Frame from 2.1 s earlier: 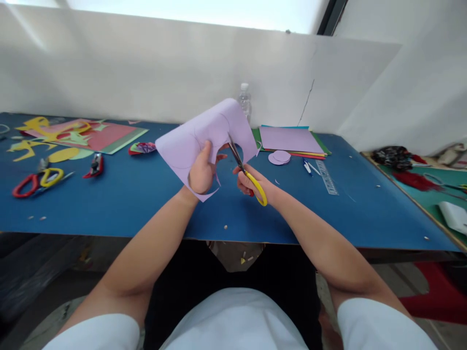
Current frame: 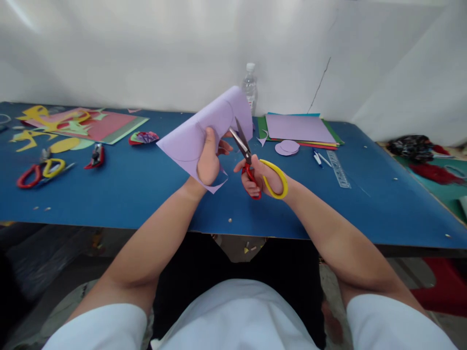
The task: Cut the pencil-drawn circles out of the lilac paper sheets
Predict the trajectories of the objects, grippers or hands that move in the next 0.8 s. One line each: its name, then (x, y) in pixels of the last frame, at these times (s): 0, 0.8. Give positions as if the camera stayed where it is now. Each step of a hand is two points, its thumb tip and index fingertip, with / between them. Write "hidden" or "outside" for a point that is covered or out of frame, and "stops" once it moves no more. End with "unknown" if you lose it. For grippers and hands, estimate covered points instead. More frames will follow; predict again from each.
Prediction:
left hand: (205, 117)/(230, 134) (223, 127)/(238, 149)

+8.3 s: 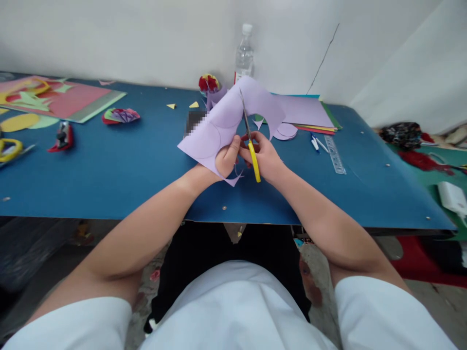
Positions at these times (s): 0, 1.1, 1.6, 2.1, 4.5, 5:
lilac paper sheet with drawn circles: (226, 119) (225, 112) (229, 109) (216, 108) (236, 113) (232, 115)
left hand: (242, 133)/(241, 155) (235, 134)/(231, 159) (237, 134)/(232, 153) (210, 107)/(221, 128) (231, 131)/(234, 129) (232, 130)/(235, 131)
right hand: (228, 150)/(243, 142) (229, 146)/(241, 142) (229, 143)/(244, 141) (224, 152)/(237, 150) (232, 142)/(227, 140) unknown

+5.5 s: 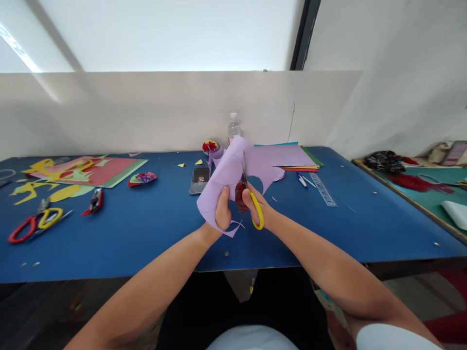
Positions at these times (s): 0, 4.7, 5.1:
lilac paper sheet with drawn circles: (228, 171) (202, 180) (201, 182)
left hand: (227, 182)/(231, 179) (217, 177)/(221, 185) (219, 178)/(224, 188)

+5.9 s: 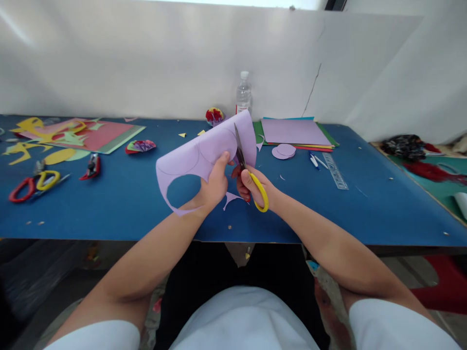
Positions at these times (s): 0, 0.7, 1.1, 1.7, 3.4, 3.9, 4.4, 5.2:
lilac paper sheet with drawn circles: (207, 152) (207, 152) (210, 156) (214, 161) (211, 156) (212, 156) (215, 157) (219, 160)
right hand: (241, 168)/(235, 179) (236, 167)/(239, 179) (234, 168)/(237, 178) (228, 180)/(239, 179) (230, 173)/(240, 179) (234, 169)/(236, 178) (229, 173)/(241, 179) (227, 179)/(239, 181)

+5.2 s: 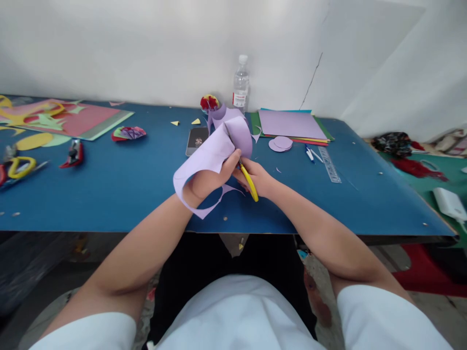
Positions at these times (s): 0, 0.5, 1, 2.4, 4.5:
left hand: (242, 154)/(238, 149) (243, 158)/(234, 158) (245, 158)/(235, 158) (242, 160)/(239, 154) unknown
right hand: (223, 170)/(235, 173) (226, 173)/(230, 170) (226, 173)/(229, 170) (229, 180)/(236, 173) (227, 180)/(238, 173)

